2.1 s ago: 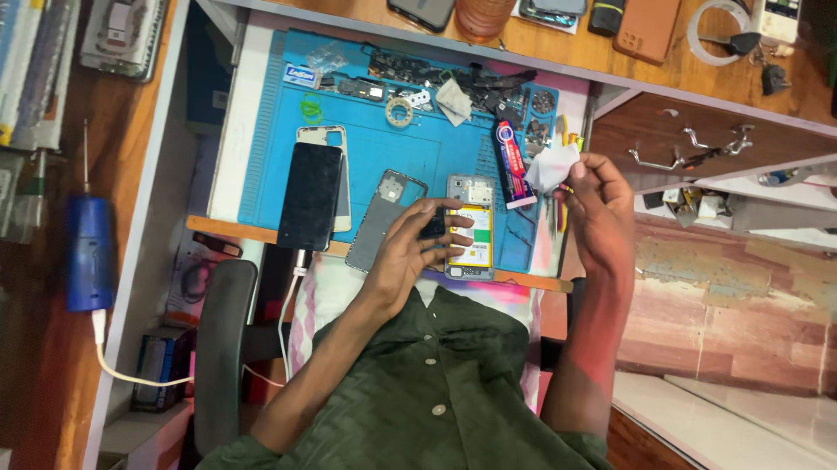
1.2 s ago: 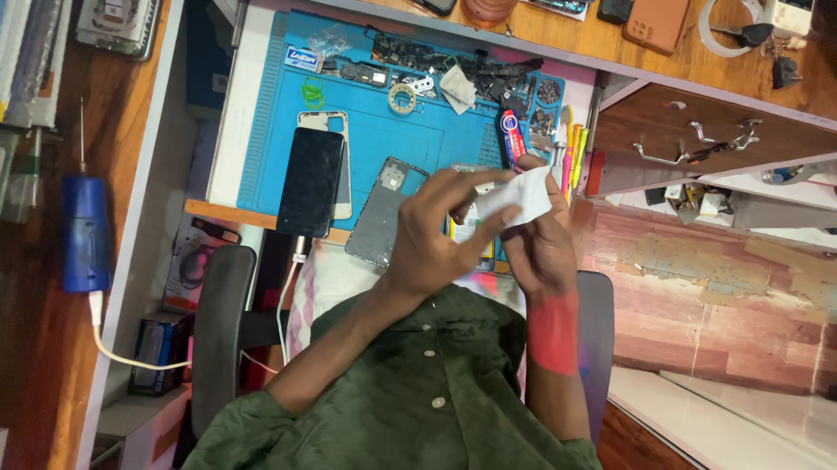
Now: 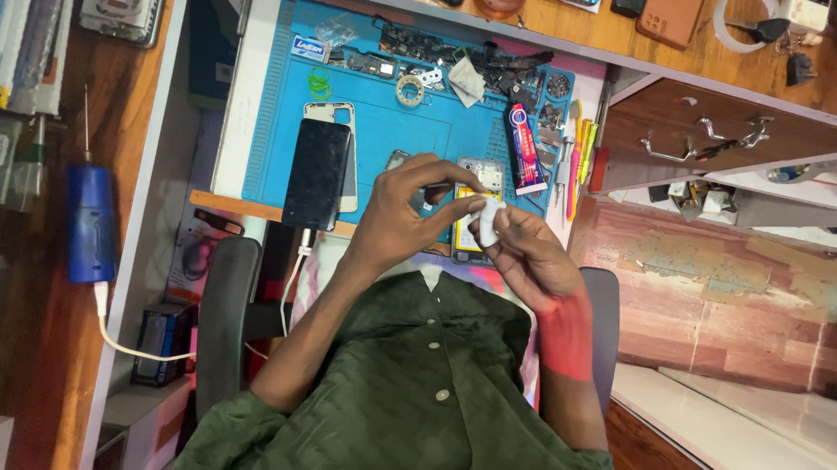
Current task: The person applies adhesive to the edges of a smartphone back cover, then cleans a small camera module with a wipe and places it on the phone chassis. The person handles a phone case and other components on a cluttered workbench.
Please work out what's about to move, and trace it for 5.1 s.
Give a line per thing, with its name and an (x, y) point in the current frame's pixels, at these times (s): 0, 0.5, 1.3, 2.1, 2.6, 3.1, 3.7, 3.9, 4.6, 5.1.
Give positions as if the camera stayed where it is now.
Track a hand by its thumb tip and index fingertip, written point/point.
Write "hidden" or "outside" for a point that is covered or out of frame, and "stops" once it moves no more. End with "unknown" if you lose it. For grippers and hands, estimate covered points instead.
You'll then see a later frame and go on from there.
white cleaning wipe: (489, 219) (473, 217) (477, 153) (470, 162) (465, 164) (463, 169) (465, 178) (466, 181) (463, 168) (524, 201)
small black camera module cover: (433, 196) (425, 200) hidden hidden hidden hidden hidden hidden hidden (422, 211)
left hand: (482, 205)/(474, 189) (469, 204)/(461, 202) (482, 278)/(481, 239) (469, 272)/(479, 239) (467, 272)/(478, 241) (468, 272)/(475, 243) (468, 272)/(474, 241) (470, 273)/(474, 242) (473, 274)/(475, 239) (387, 181)/(443, 152)
right hand: (506, 220)/(481, 211) (477, 227)/(472, 221) (476, 169)/(481, 157) (485, 182)/(473, 162) (483, 183)/(470, 164) (478, 183)/(468, 165) (482, 200)/(465, 180) (486, 198)/(468, 179) (481, 186)/(470, 168) (548, 205)/(527, 187)

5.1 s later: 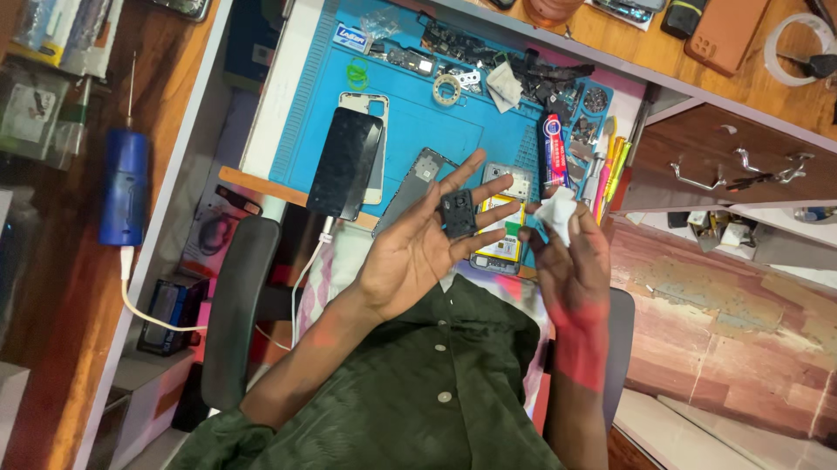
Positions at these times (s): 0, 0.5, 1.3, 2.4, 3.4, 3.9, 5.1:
white cleaning wipe: (557, 213) (560, 238) (515, 230) (496, 238) (517, 234) (527, 232) hidden
small black camera module cover: (458, 213) (459, 220) (471, 221) (478, 246) (492, 235) (492, 235) (478, 229)
left hand: (428, 179)/(484, 155) (432, 189)/(493, 165) (462, 225)/(486, 174) (479, 252)/(499, 214) (509, 263)/(509, 184) (494, 252)/(513, 197) (463, 239)/(499, 195)
right hand: (582, 219)/(562, 199) (575, 238)/(563, 233) (497, 232)/(512, 213) (495, 243)/(497, 220) (509, 235)/(524, 224) (511, 230)/(515, 219) (496, 232)/(499, 219)

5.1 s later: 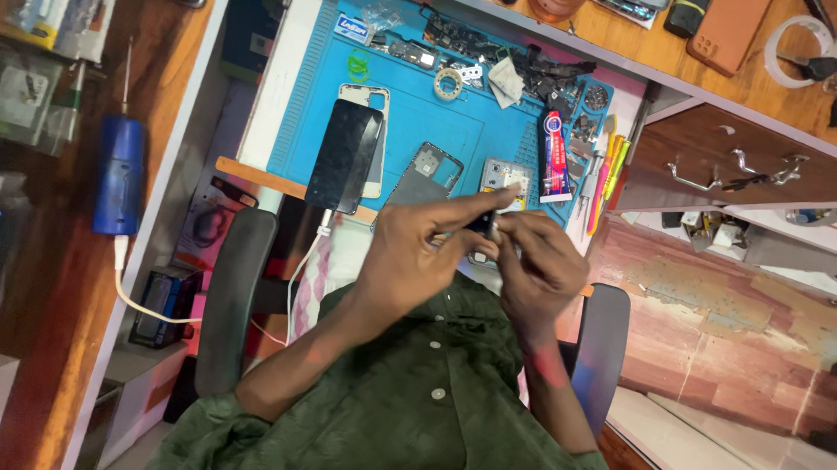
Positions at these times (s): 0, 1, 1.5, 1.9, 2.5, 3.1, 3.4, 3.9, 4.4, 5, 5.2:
white cleaning wipe: hidden hidden (487, 216) (503, 218) (502, 217) (503, 226) (507, 231) (516, 226) (510, 249) hidden hidden
small black camera module cover: (483, 225) (470, 221) (471, 213) (470, 211) (472, 209) (477, 214) (472, 209) (478, 220) (476, 226) (478, 236) (471, 221)
left hand: (467, 235)/(505, 191) (461, 226)/(483, 187) (468, 221)/(485, 189) (461, 221)/(484, 180) (471, 225)/(482, 184) (475, 233)/(488, 191) (474, 233)/(483, 188) (477, 236)/(491, 195) (473, 235)/(486, 200) (473, 231)/(491, 205) (467, 226)/(484, 194)
right hand: (499, 228)/(504, 216) (480, 227)/(489, 214) (502, 214)/(485, 197) (491, 216)/(499, 201) (495, 224)/(503, 211) (490, 221)/(502, 210) (484, 223)/(508, 192) (492, 221)/(504, 208) (488, 240)/(497, 223) (487, 237)/(488, 222) (487, 227)/(493, 211)

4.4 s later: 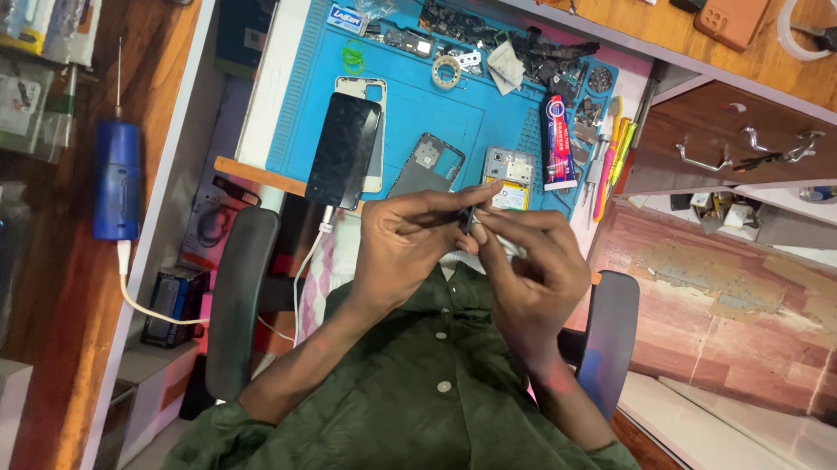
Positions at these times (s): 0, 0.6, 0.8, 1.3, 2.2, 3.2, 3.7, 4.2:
white cleaning wipe: (504, 242) hidden hidden hidden hidden (499, 224) (495, 222) (495, 232)
small black camera module cover: (468, 219) (470, 230) (463, 214) hidden hidden (442, 206) (449, 208) (451, 212)
left hand: (465, 229)/(478, 193) (466, 225)/(482, 198) (460, 220)/(476, 187) (425, 239)/(445, 223) (426, 226)/(448, 205) (427, 227)/(452, 168) (442, 229)/(458, 175) (452, 226)/(460, 185)
right hand: (481, 234)/(489, 215) (480, 231)/(480, 215) (480, 220)/(485, 204) (451, 243)/(442, 231) (450, 239)/(447, 226) (479, 216)/(488, 200) (475, 210)/(484, 200) (472, 215)/(478, 203)

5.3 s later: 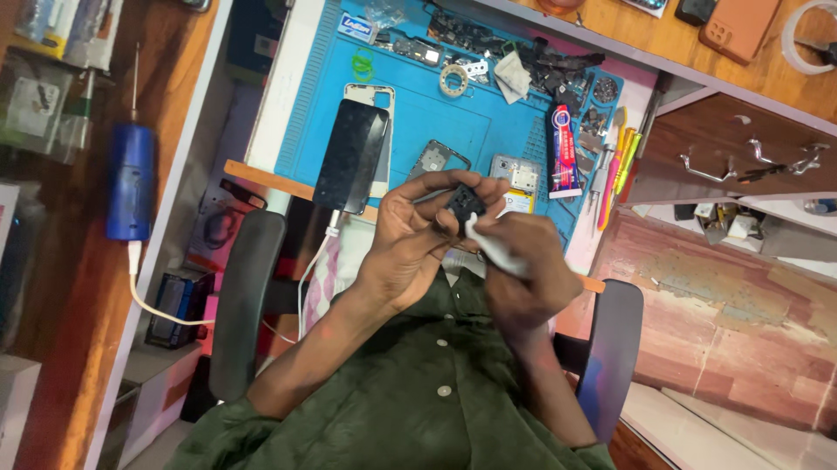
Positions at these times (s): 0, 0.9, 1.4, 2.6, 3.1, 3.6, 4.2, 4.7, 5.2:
white cleaning wipe: (494, 248) (517, 255) (495, 248) hidden (514, 259) (483, 237) (552, 228) (518, 234) (501, 230)
small black camera module cover: (466, 206) (481, 209) (463, 207) (478, 271) (473, 264) (461, 222) (452, 204) (459, 213) (462, 218)
left hand: (458, 225)/(465, 178) (469, 223)/(492, 181) (470, 215)/(468, 186) (467, 269)/(492, 257) (475, 268)/(492, 239) (453, 221)/(467, 192) (443, 212)/(459, 154) (448, 230)/(465, 177) (460, 231)/(461, 194)
right hand: (487, 230)/(493, 222) (491, 223)/(501, 218) (472, 229)/(481, 206) (499, 259)/(488, 250) (492, 254)/(494, 251) (486, 242)/(481, 231) (539, 224)/(551, 197) (486, 218)/(498, 200) (476, 220)/(487, 202)

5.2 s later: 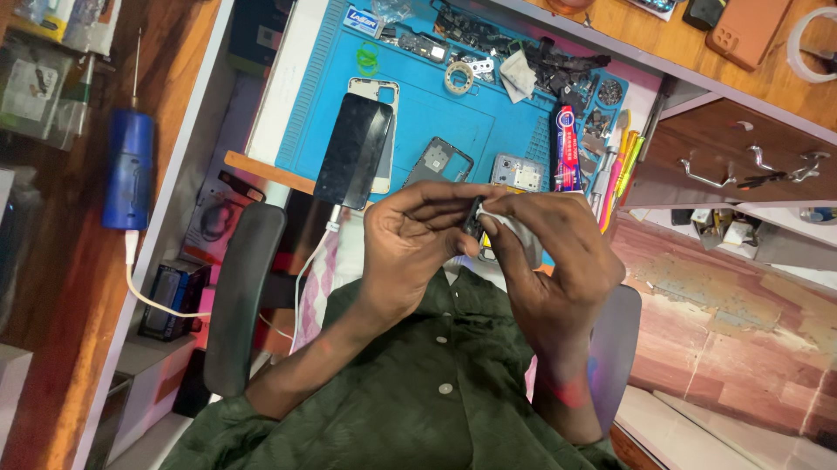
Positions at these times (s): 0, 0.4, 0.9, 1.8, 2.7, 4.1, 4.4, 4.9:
white cleaning wipe: (514, 231) (489, 230) (477, 228) hidden (495, 251) (558, 137) stops
small black camera module cover: (473, 218) (470, 216) (461, 220) (463, 240) hidden (512, 220) (508, 213) (520, 199)
left hand: (471, 231)/(473, 193) (467, 231)/(472, 200) (456, 226)/(463, 211) (462, 232)/(465, 222) (460, 237)/(478, 216) (527, 250)/(532, 175) (498, 235)/(507, 186) (490, 233)/(489, 196)
right hand: (488, 220)/(501, 203) (485, 227)/(492, 209) (476, 229)/(483, 210) (491, 234)/(486, 222) (501, 228)/(484, 223) (533, 218)/(534, 202) (517, 235)/(526, 192) (522, 225)/(531, 177)

